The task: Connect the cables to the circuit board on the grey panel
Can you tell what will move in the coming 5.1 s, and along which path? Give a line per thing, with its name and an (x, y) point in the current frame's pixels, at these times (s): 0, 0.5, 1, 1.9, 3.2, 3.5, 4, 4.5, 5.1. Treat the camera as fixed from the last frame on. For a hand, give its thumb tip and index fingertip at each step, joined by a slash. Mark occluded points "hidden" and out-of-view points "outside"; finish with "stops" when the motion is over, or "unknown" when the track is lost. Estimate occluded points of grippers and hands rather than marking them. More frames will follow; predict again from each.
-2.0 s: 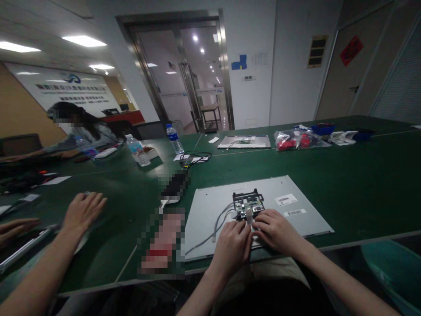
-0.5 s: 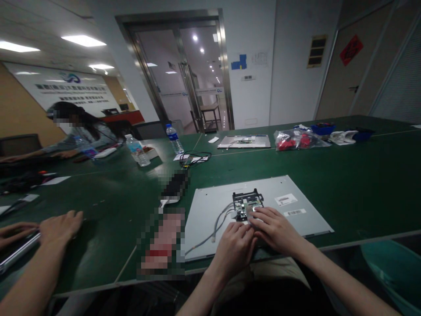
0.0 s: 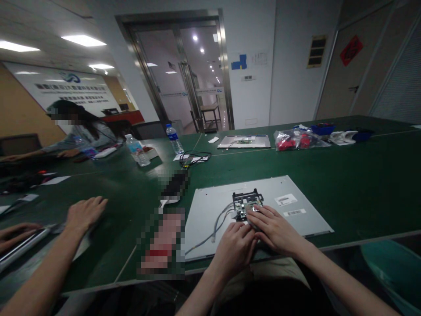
right hand: (257, 233)/(246, 217) (256, 233)/(246, 217) (256, 233)/(246, 217) (256, 234)/(246, 217) (256, 233)/(252, 226) (256, 233)/(252, 227) (256, 233)/(253, 229) (256, 233)/(253, 229) (256, 235)/(247, 219)

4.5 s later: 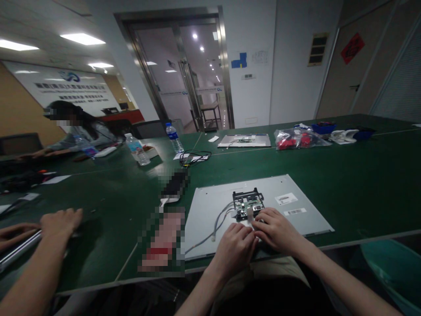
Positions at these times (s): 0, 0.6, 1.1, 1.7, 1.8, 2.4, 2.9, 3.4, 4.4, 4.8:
left hand: (255, 239)/(257, 239) (256, 239)/(258, 240) (255, 238)/(255, 241) (256, 239)/(254, 243) (256, 240)/(254, 243) (256, 239)/(254, 242) (255, 240)/(255, 241) (255, 240)/(257, 239) (255, 235)/(257, 220) (256, 232)/(259, 217)
right hand: (256, 232)/(253, 228) (256, 235)/(247, 219) (250, 230)/(245, 213) (249, 229)/(245, 214) (249, 229)/(245, 214) (250, 227)/(246, 212) (252, 226)/(250, 221) (253, 225)/(255, 228) (259, 229)/(253, 221) (259, 230)/(254, 223)

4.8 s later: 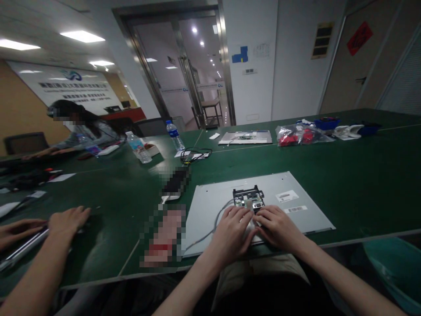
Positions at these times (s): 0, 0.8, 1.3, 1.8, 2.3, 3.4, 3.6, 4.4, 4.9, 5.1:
left hand: (254, 231)/(257, 216) (249, 219)/(251, 205) (249, 219)/(248, 203) (249, 221)/(248, 206) (249, 220)/(249, 207) (250, 221)/(252, 207) stops

